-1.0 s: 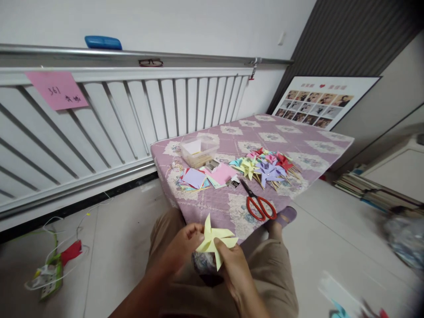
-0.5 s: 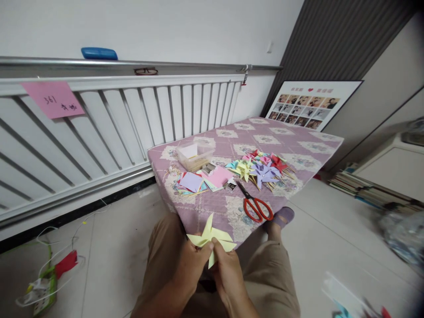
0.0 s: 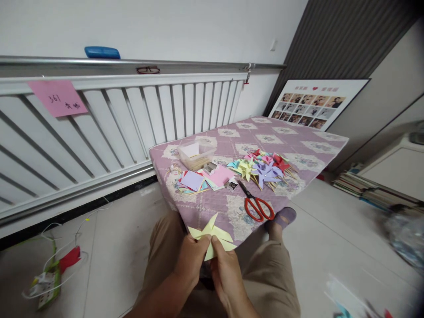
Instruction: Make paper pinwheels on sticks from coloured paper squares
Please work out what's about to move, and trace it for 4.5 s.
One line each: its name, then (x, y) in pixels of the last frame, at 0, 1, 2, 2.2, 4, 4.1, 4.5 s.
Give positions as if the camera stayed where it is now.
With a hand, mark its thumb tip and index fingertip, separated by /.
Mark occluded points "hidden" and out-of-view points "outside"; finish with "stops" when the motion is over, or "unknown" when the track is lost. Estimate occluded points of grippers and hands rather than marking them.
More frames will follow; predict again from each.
yellow paper pinwheel: (211, 238) (199, 240) (205, 237) (205, 236) hidden (190, 215) (209, 199)
left hand: (210, 235)/(213, 235) (199, 239)/(203, 238) (207, 239)/(210, 241) (206, 239)/(209, 240) unknown
right hand: (212, 235)/(209, 233) (213, 257)/(203, 252) (211, 242)/(215, 253) (213, 241)/(216, 252) (220, 210)/(219, 212) (221, 207)/(220, 208) (227, 197)/(225, 200)

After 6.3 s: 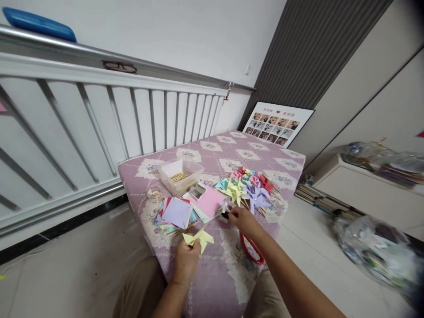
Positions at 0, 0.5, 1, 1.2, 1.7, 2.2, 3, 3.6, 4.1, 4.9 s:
yellow paper pinwheel: (199, 238) (198, 239) (198, 240) (195, 239) (198, 263) (213, 290) (217, 303) (224, 312) outside outside
left hand: (199, 239)/(200, 241) (199, 240)/(201, 238) (200, 240)/(200, 237) (197, 240)/(197, 236) (201, 263)/(201, 265) (212, 284)/(212, 284) (220, 299)/(219, 294) (227, 312)/(227, 310) outside/(232, 316) outside
right hand: (231, 216)/(229, 222) (229, 245)/(225, 248) (223, 251)/(219, 251) (223, 251)/(220, 253) (230, 276)/(228, 283) (245, 301)/(243, 308) (238, 314)/outside outside outside outside

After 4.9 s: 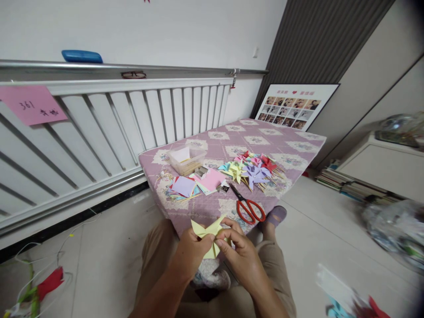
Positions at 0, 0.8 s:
right hand: (217, 237)/(217, 244) (216, 234)/(225, 229)

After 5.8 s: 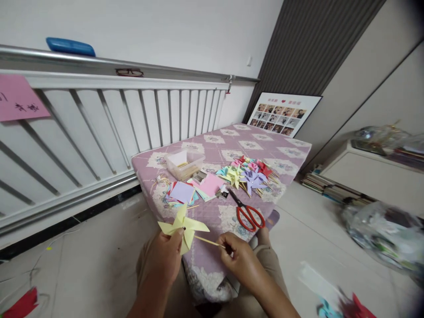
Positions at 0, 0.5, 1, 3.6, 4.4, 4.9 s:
yellow paper pinwheel: hidden hidden (185, 237) (196, 253) (194, 282) (198, 283)
thin wooden stick: (212, 243) (220, 255) (239, 260) (248, 292) (205, 282) (205, 282)
right hand: (224, 249)/(221, 251) (223, 258)/(225, 260) (243, 249)/(240, 257) (238, 257)/(236, 270) (207, 282)/(212, 299) (206, 281)/(209, 300)

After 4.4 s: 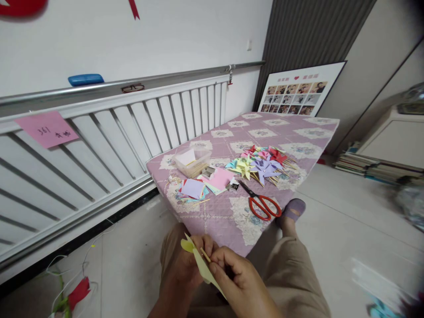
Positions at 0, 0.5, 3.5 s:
yellow paper pinwheel: (201, 261) (202, 261) (204, 251)
left hand: (201, 247)/(197, 257) (203, 252)/(198, 258) (204, 247)/(207, 254)

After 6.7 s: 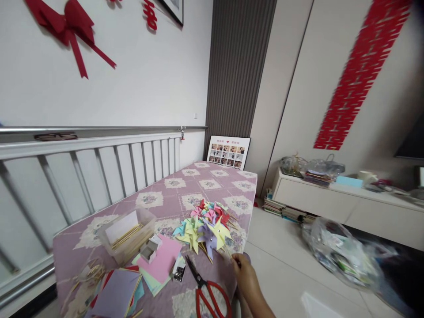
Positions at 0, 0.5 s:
yellow paper pinwheel: (219, 231) (222, 221)
thin wooden stick: (230, 254) (230, 235)
right hand: (234, 255)/(231, 257) (234, 239)/(231, 242)

